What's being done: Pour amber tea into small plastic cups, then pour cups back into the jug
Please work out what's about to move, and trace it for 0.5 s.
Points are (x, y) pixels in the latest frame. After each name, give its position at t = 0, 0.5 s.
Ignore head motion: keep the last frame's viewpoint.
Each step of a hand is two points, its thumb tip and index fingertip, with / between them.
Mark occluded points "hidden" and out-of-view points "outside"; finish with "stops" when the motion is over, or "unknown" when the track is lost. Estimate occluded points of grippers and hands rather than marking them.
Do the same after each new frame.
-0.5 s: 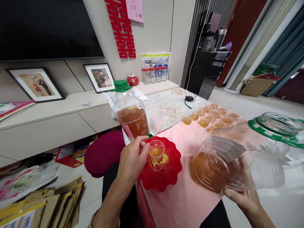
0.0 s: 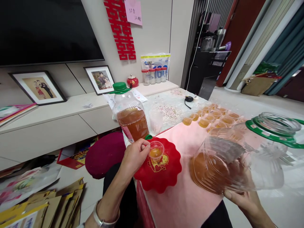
left hand: (149, 146)/(150, 147) (152, 140)/(151, 142)

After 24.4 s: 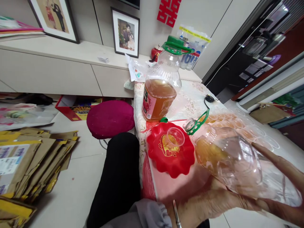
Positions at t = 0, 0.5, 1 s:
large open clear plastic jug with green handle: hidden (260, 173) (295, 222)

